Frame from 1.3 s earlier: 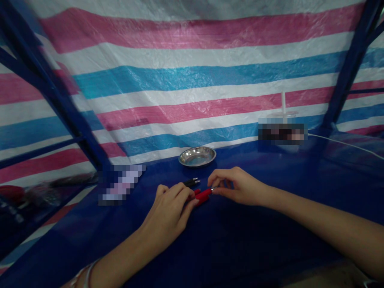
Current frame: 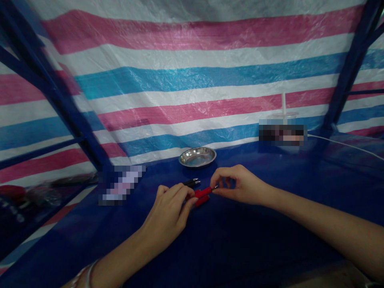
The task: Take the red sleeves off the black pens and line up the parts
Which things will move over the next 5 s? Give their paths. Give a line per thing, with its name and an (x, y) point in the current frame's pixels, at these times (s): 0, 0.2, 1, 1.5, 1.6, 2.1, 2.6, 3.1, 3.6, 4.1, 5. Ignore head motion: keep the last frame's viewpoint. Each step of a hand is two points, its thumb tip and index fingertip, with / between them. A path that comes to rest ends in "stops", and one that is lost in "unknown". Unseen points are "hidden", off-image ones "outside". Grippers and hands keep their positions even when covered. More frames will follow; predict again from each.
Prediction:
pen with red grip: (202, 194) (202, 194) (202, 194) (202, 195) (202, 195) (202, 195) (202, 194) (202, 194) (190, 186) (189, 193) (190, 193)
left hand: (194, 199)/(196, 199) (194, 199)/(197, 200) (194, 198)/(196, 200) (194, 199)/(196, 201) (195, 199)/(196, 201) (194, 199)/(196, 201) (194, 199)/(196, 201) (194, 198)/(196, 201) (185, 191)/(185, 192) (182, 194)/(181, 196) (180, 191)/(182, 188)
right hand: (215, 193)/(212, 190) (213, 193)/(212, 191) (216, 191)/(212, 191) (214, 196)/(211, 191) (213, 193)/(211, 192) (215, 193)/(211, 191) (214, 196)/(212, 191) (215, 192)/(212, 190) (221, 182)/(217, 184) (232, 179)/(230, 182) (232, 182)/(229, 181)

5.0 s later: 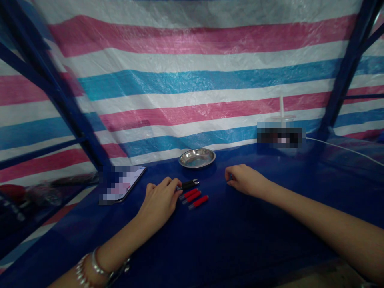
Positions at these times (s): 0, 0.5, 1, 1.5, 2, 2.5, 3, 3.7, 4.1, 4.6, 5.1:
pen with black grip: (189, 187) (189, 187) (189, 187) (189, 187) (189, 187) (189, 187) (189, 187) (196, 183) (201, 188) (202, 188) (203, 191)
left hand: (180, 191)/(182, 188) (180, 191)/(181, 189) (179, 191)/(180, 188) (179, 192)/(181, 188) (179, 191)/(180, 190) (180, 191)/(181, 189) (179, 191)/(180, 191) (186, 189)/(188, 189) (191, 194)/(193, 194) (191, 194)/(193, 194) (191, 198)/(194, 199)
right hand: (230, 183)/(227, 181) (228, 182)/(227, 180) (227, 182)/(225, 181) (227, 182)/(225, 181) (226, 182)/(225, 181) (226, 182)/(224, 181) (223, 173)/(228, 174) (219, 175)/(221, 177) (212, 180)/(216, 190) (212, 186)/(216, 194) (213, 190)/(217, 195)

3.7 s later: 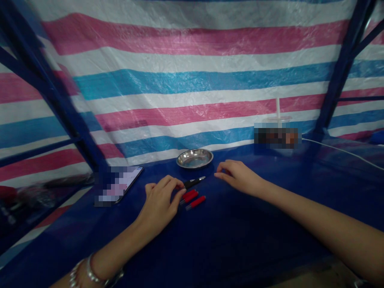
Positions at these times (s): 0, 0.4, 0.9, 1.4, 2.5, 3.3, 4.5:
pen with black grip: (193, 183) (198, 190) (199, 190) (200, 193) (200, 192) (199, 189) (199, 189)
left hand: (183, 189)/(185, 190) (188, 195)/(190, 194) (188, 195)/(190, 195) (188, 198)/(191, 200) (191, 198)/(192, 202) (189, 196)/(192, 196) (189, 196)/(192, 195)
right hand: (217, 175)/(218, 177) (210, 181)/(214, 191) (210, 187)/(213, 194) (210, 191)/(214, 196) (209, 188)/(211, 194) (209, 189)/(207, 188) (208, 187)/(208, 185)

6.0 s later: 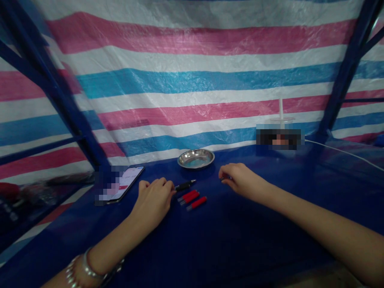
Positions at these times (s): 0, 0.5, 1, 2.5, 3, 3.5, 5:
pen with black grip: (186, 185) (186, 185) (186, 185) (200, 188) (200, 189) (201, 188) (184, 189)
left hand: (172, 190)/(172, 192) (176, 186)/(177, 186) (176, 186)/(177, 187) (190, 193)/(193, 194) (190, 193)/(192, 194) (190, 192)/(192, 195) (175, 185)/(176, 189)
right hand: (225, 180)/(221, 181) (231, 185)/(227, 186) (223, 186)/(220, 182) (210, 185)/(213, 190) (210, 187)/(210, 188) (212, 186)/(212, 186) (222, 192)/(217, 186)

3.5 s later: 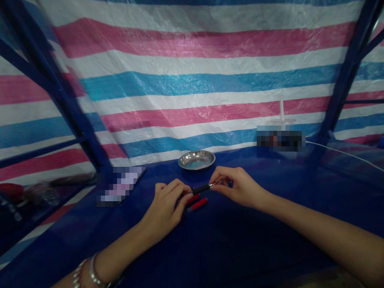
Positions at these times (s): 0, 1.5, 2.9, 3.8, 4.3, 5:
pen with red grip: (198, 205) (198, 205) (197, 204) (200, 195) stops
pen with black grip: (200, 190) (185, 191) stops
left hand: (190, 194)/(192, 197) (175, 187)/(176, 190) (195, 216)/(188, 216) (191, 203)/(191, 205) stops
right hand: (212, 188)/(212, 188) (222, 194)/(217, 188) (218, 189)/(218, 187) (209, 195)/(211, 190) (208, 193)/(210, 189) (207, 191)/(211, 194)

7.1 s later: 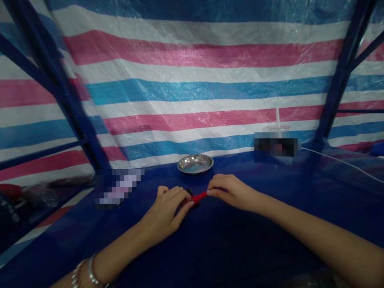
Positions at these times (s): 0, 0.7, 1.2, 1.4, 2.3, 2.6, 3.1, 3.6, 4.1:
pen with red grip: (199, 197) (200, 199) (197, 211) stops
silver pen tip: (209, 193) (209, 194) (206, 206) stops
left hand: (191, 203)/(192, 206) (191, 206)/(191, 208) (188, 215)/(187, 217) (190, 216)/(186, 218) (186, 207)/(184, 207) (185, 210)/(183, 210) (188, 202)/(187, 205) stops
right hand: (208, 193)/(210, 197) (211, 190)/(212, 190) (225, 192)/(224, 189) (228, 193)/(224, 190) (226, 192)/(220, 195) (222, 192)/(217, 195) (207, 193)/(208, 191) (204, 196)/(206, 193) (204, 200)/(208, 195)

